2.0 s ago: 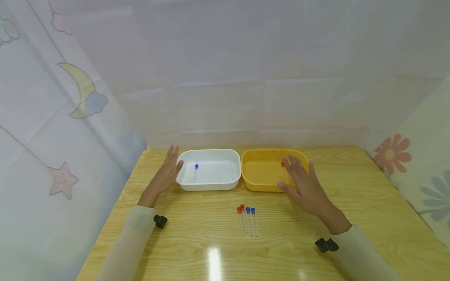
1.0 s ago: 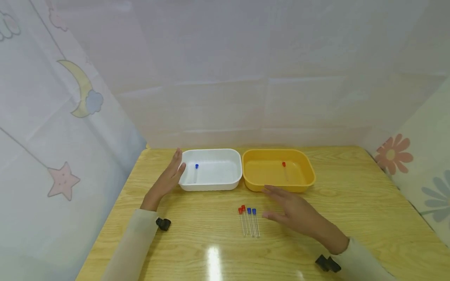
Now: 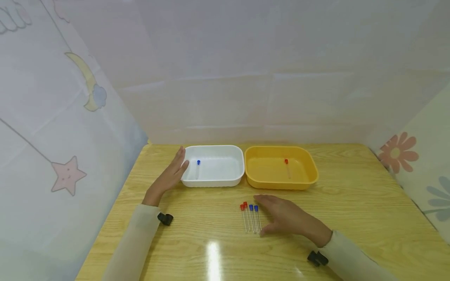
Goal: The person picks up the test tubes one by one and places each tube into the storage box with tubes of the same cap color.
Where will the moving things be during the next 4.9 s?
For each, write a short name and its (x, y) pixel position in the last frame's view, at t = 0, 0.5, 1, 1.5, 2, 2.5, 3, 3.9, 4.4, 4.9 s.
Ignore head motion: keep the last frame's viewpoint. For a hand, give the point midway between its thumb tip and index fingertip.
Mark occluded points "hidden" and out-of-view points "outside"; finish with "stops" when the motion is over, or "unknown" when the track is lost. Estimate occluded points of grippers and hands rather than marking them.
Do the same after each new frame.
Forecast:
clear test tube with blue cap: (259, 219) (259, 219) (259, 219) (259, 219) (258, 219) (258, 218) (258, 215) (252, 204) (249, 196) (244, 184)
right hand: (263, 216) (262, 218) (261, 220) (261, 220) (261, 220) (261, 218) (261, 215) (255, 204) (253, 196) (247, 185)

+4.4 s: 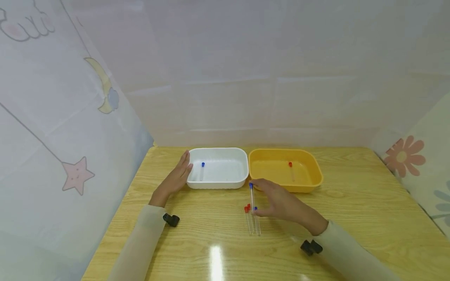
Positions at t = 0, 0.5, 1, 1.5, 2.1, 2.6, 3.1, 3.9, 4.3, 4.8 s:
clear test tube with blue cap: (252, 197) (248, 186) (243, 176) (238, 173) (232, 168) (227, 166) (221, 165) (216, 166) (214, 167) (212, 167)
right hand: (256, 198) (251, 187) (247, 177) (242, 174) (235, 169) (230, 168) (224, 167) (219, 168) (217, 169) (215, 168)

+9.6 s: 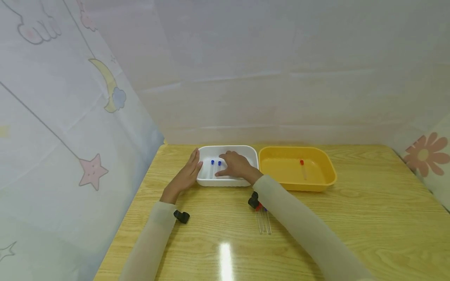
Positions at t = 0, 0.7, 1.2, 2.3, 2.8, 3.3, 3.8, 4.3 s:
right hand: (222, 167) (221, 169) (225, 175) (239, 188) (248, 195) (258, 203) (267, 210) (273, 218)

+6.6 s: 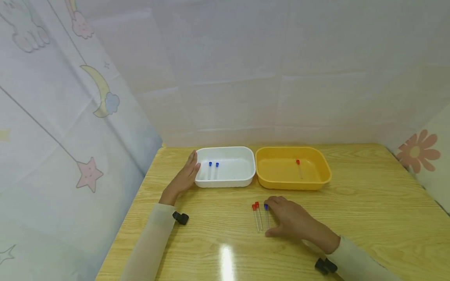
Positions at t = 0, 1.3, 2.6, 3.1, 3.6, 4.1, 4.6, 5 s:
clear test tube with blue cap: (268, 218) (257, 203) (244, 181) (239, 174) (234, 171) (231, 168) (229, 166) (227, 166)
right hand: (270, 219) (260, 204) (248, 183) (242, 176) (238, 173) (234, 170) (231, 167) (230, 167)

